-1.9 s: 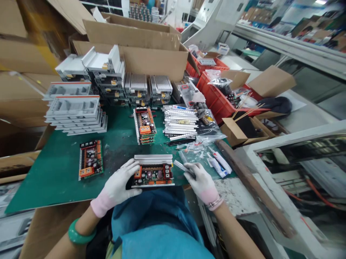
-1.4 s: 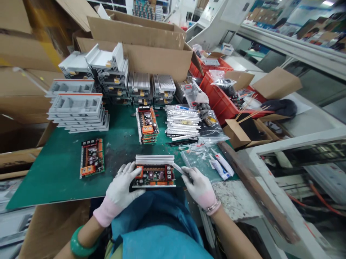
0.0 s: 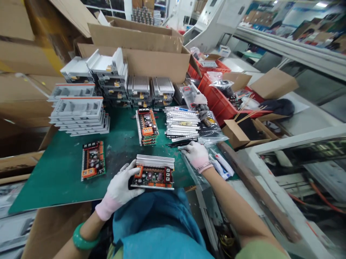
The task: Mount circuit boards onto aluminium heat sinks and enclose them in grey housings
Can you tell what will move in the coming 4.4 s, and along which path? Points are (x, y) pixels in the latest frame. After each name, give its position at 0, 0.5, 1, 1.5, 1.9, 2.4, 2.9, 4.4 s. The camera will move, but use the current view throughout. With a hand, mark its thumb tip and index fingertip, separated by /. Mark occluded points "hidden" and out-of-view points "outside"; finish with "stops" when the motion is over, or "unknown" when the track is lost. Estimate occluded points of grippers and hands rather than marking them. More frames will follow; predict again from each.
grey plastic housing: (77, 108) (77, 108) (77, 108) (77, 108) (77, 108) (77, 108) (72, 111) (151, 174)
small thin metal tool: (181, 149) (180, 166) (176, 166) (174, 163) (173, 160) hidden hidden hidden
left hand: (141, 186)/(139, 170) (142, 186)/(139, 169) (142, 186)/(138, 169) (142, 184)/(138, 168) (142, 182)/(138, 167) (134, 180)/(129, 160) (71, 118)/(72, 112) (142, 189)/(140, 166)
right hand: (183, 149)/(185, 151) (180, 168)/(178, 168) (179, 168)/(175, 168) (177, 165)/(171, 165) (174, 159)/(174, 161) (176, 152)/(176, 153) (180, 156)/(179, 151) (161, 187)/(158, 173)

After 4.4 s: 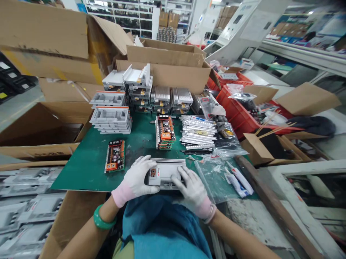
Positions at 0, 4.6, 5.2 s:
finned aluminium heat sink: (182, 96) (181, 86) (169, 173)
left hand: (157, 188)/(156, 166) (147, 170)/(150, 166) (162, 188)/(166, 186)
right hand: (174, 190)/(173, 175) (193, 91)/(195, 85) (183, 178)/(175, 181)

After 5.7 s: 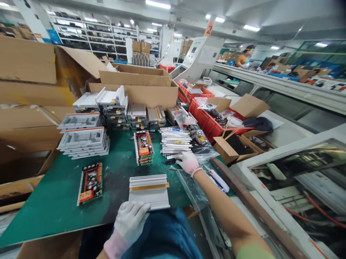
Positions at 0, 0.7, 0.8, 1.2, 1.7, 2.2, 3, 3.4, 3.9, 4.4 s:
thin black strip: (174, 163) (156, 207) (158, 206) (155, 186) (152, 188) (153, 188) (182, 198) (181, 200) (159, 202) hidden
left hand: (146, 209)/(150, 207) (150, 210)/(151, 210) (150, 209)/(150, 209) (151, 210)/(153, 206) (152, 212)/(151, 208) (152, 211)/(152, 208) (152, 209)/(153, 206) (152, 209)/(153, 206) (145, 210)/(147, 204) (154, 207)/(155, 205)
right hand: (176, 161)/(176, 160) (162, 208)/(160, 209) (169, 203)/(165, 203) (179, 190)/(168, 190) (168, 189)/(164, 191) (164, 189)/(163, 193) (200, 198)/(193, 198) (197, 199)/(192, 201) (175, 200)/(169, 200) (170, 199)/(169, 197)

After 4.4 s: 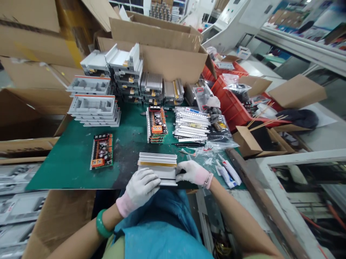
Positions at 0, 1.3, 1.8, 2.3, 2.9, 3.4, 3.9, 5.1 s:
finned aluminium heat sink: (157, 168) (158, 159) stops
orange circuit board: (156, 121) (162, 148) (157, 172) (157, 172) (156, 173) stops
flat silver metal strip: hidden (201, 156) (192, 168) (187, 169) (180, 170) (173, 168) (187, 164) (181, 167)
left hand: (160, 184)/(161, 182) (137, 155)/(150, 156) (137, 169)/(147, 171) (134, 172)/(146, 171) (142, 187)/(144, 157) (143, 189)/(143, 156) (143, 185)/(145, 163) (143, 184)/(141, 166)
right hand: (176, 178)/(175, 177) (204, 163)/(204, 162) (194, 175)/(196, 173) (190, 176)/(191, 172) (174, 174)/(184, 156) (168, 172)/(179, 151) (190, 170)/(190, 165) (181, 168)/(180, 166)

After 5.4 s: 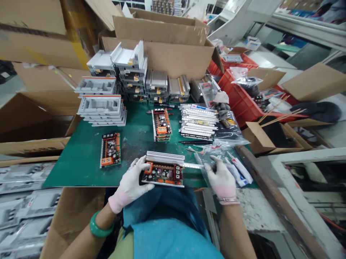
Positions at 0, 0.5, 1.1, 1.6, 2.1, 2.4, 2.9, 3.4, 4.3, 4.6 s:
finned aluminium heat sink: (165, 159) (166, 159) (167, 157) (168, 157) (168, 157) (168, 157) (169, 158) (168, 156) (166, 158) (162, 168)
small thin metal tool: hidden (191, 149) (188, 165) (186, 164) (185, 162) (186, 159) (186, 161) (191, 155) stops
left hand: (153, 183)/(149, 166) (152, 181)/(149, 166) (151, 181)/(148, 165) (150, 180)/(148, 164) (151, 181)/(148, 165) (151, 180)/(149, 165) (153, 180)/(149, 165) (147, 195)/(141, 172) (150, 181)/(149, 161) (122, 139)/(115, 122)
right hand: (208, 163)/(211, 157) (193, 152)/(192, 152) (192, 168)/(188, 165) (188, 164)/(185, 164) (190, 161)/(183, 162) (189, 157)/(186, 162) (188, 160)/(185, 161) (186, 187)/(182, 181) (186, 169)/(182, 162) (189, 171)/(187, 162)

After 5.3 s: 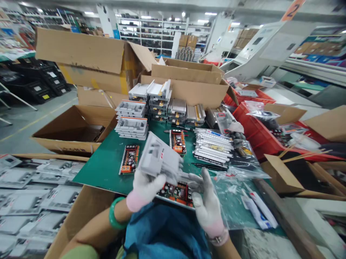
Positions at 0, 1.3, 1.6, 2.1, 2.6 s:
finned aluminium heat sink: (187, 178) (180, 171) (182, 171) (183, 178) (186, 171)
grey plastic housing: (161, 158) (177, 186) (177, 185) (175, 193) (179, 187)
left hand: (163, 171)/(159, 160) (167, 198)/(166, 171) (166, 197)/(167, 171) (163, 209)/(169, 181) (166, 200)/(172, 184)
right hand: (196, 191)/(205, 169) (192, 191)/(194, 182) (181, 201)/(188, 181) (189, 210)/(184, 200) (192, 204)/(188, 191)

